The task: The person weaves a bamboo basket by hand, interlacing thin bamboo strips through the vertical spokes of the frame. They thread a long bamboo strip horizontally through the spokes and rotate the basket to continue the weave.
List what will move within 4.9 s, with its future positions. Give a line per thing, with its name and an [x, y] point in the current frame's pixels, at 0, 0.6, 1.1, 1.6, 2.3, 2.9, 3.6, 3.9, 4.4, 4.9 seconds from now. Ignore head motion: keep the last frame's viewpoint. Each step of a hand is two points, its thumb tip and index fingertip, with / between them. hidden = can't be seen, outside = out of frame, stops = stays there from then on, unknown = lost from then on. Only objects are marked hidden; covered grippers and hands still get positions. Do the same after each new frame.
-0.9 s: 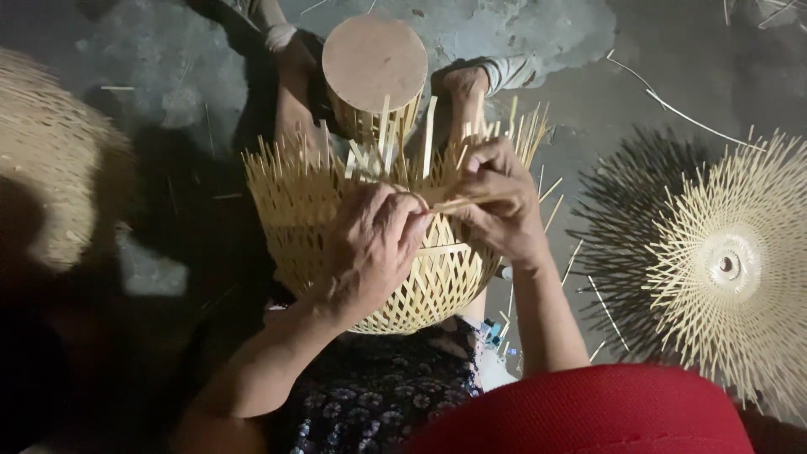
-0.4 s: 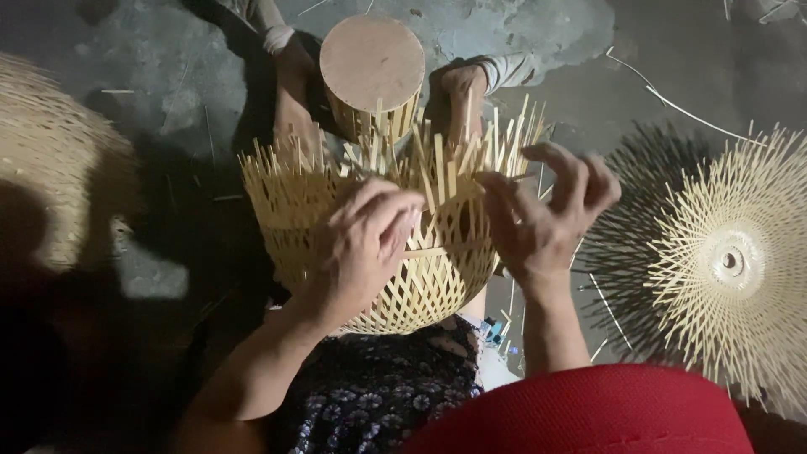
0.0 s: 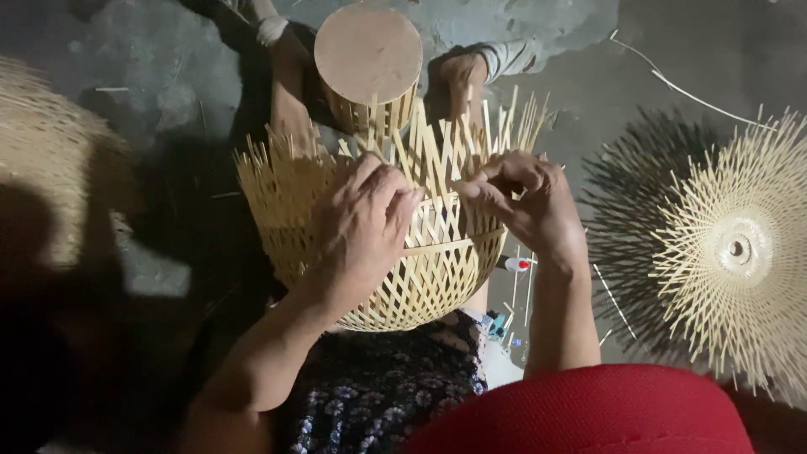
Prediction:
bowl-shaped woven bamboo basket: [385, 230] [382, 231] [367, 238] [365, 246] [359, 251] [366, 234] [366, 235] [363, 236] [370, 233] [362, 231]
thin bamboo weaving strip: [439, 198] [443, 201] [410, 218] [363, 254] [317, 285] [383, 223] [392, 226] [392, 226] [394, 220] [428, 211]
left hand: [419, 189]/[402, 194] [429, 190]/[410, 191] [205, 219]/[206, 205] [266, 270]/[288, 254] [269, 228]/[298, 216] [300, 217]/[288, 210] [355, 211]/[340, 209] [354, 220]/[339, 212] [379, 214]/[354, 195] [402, 226]/[388, 209]
right hand: [469, 192]/[479, 185] [467, 198]/[475, 201] [449, 212]/[468, 215] [397, 247]/[421, 247] [362, 275]/[390, 279] [423, 217]/[443, 217] [425, 223]/[449, 223] [426, 221]/[447, 219] [420, 218]/[436, 221] [479, 218]/[483, 196]

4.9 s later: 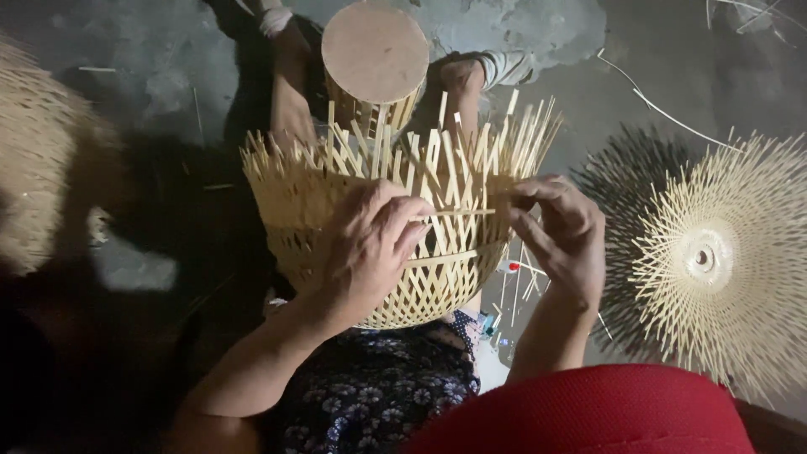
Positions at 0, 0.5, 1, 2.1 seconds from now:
left hand: [427, 225]/[418, 206] [428, 224]/[422, 212] [442, 227]/[430, 209] [445, 225]/[433, 203]
right hand: [506, 222]/[513, 201] [463, 224]/[477, 176] [466, 219]/[468, 196] [475, 209]/[477, 196]

